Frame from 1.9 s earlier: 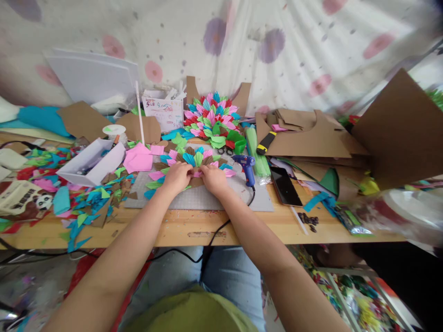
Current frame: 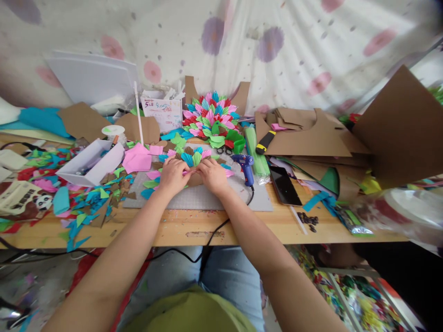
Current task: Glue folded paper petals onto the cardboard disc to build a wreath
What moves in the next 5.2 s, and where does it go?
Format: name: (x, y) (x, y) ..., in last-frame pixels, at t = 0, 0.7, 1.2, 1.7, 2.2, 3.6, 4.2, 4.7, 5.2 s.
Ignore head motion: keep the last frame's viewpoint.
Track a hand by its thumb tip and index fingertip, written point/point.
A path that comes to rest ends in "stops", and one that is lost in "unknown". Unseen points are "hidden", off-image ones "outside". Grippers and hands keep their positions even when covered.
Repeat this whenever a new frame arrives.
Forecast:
pink folded paper petal: (193, 170) (194, 169) (192, 168) (189, 168) (187, 168) (186, 163) (156, 156) (165, 160) (181, 177)
left hand: (192, 170)/(189, 174) (188, 168)/(186, 171) (187, 167)/(179, 173) (188, 163)/(184, 162) (191, 162)/(186, 161) (190, 170)/(184, 158) (164, 159)/(160, 152) (173, 164)/(173, 159) (186, 180)/(188, 177)
right hand: (197, 170)/(197, 171) (200, 168)/(200, 168) (200, 168)/(200, 169) (199, 167)/(197, 169) (193, 172)/(192, 172) (197, 167)/(198, 170) (190, 179)/(188, 176) stops

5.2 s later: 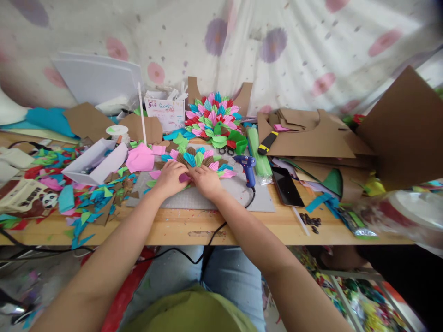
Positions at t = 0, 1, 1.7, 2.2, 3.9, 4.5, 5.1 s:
pink folded paper petal: (183, 177) (167, 170) (157, 167) (159, 168) (161, 168) (173, 174) (180, 178)
blue hot glue gun: (248, 164) hidden (210, 171) (208, 173) (216, 167) (246, 161) (246, 163)
left hand: (188, 180)/(190, 177) (173, 171)/(172, 171) (164, 164)/(161, 163) (166, 165)/(164, 165) (167, 166)/(166, 167) (181, 173)/(178, 175) (183, 179)/(184, 179)

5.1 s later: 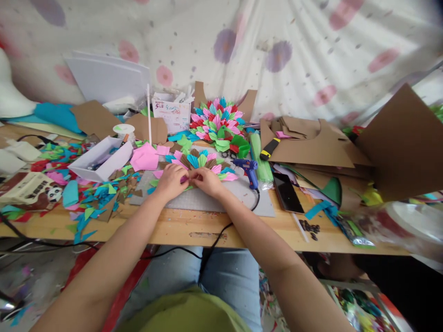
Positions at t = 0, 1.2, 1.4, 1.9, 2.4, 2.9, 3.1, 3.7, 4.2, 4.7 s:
left hand: (187, 180)/(187, 179) (183, 178)/(183, 176) (183, 178)/(183, 176) (184, 180)/(185, 176) (180, 173)/(182, 174) (186, 179)/(185, 177) (187, 180)/(185, 177) (176, 167)/(176, 169) (169, 164)/(170, 165) (164, 160)/(163, 162)

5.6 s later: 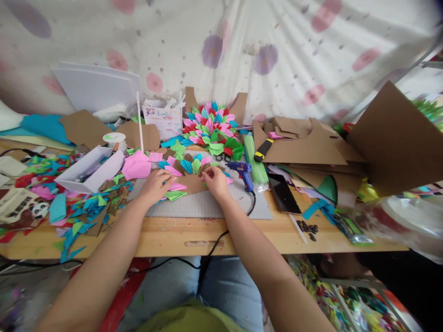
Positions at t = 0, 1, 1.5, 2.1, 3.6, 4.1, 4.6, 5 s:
left hand: (175, 178)/(176, 181) (167, 156)/(169, 153) (151, 163)/(154, 161) (152, 159)/(158, 156) (145, 156)/(151, 154) stops
right hand: (204, 173)/(204, 175) (213, 167)/(212, 168) (212, 167)/(210, 170) (207, 171)/(205, 172) (207, 144)/(206, 146) unknown

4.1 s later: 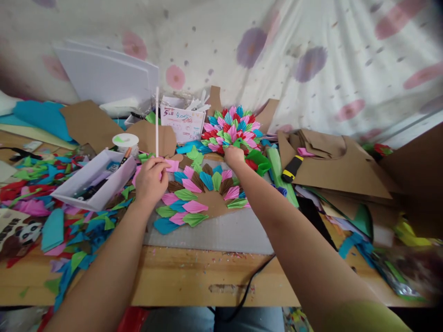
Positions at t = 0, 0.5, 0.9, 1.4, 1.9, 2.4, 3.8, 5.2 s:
stack of brown paper pieces: hidden hidden (231, 155) (175, 173) (160, 170) (164, 173) (164, 174) (160, 178)
single brown paper petal: hidden hidden hidden (194, 172) (204, 183) (228, 190) (228, 192) (217, 201)
left hand: (165, 169)/(172, 167) (165, 169)/(173, 168) (165, 169)/(172, 168) (175, 173)/(172, 155) (159, 173)/(157, 161) (162, 182)/(162, 177) (163, 172)/(160, 172) (213, 202)/(212, 203)

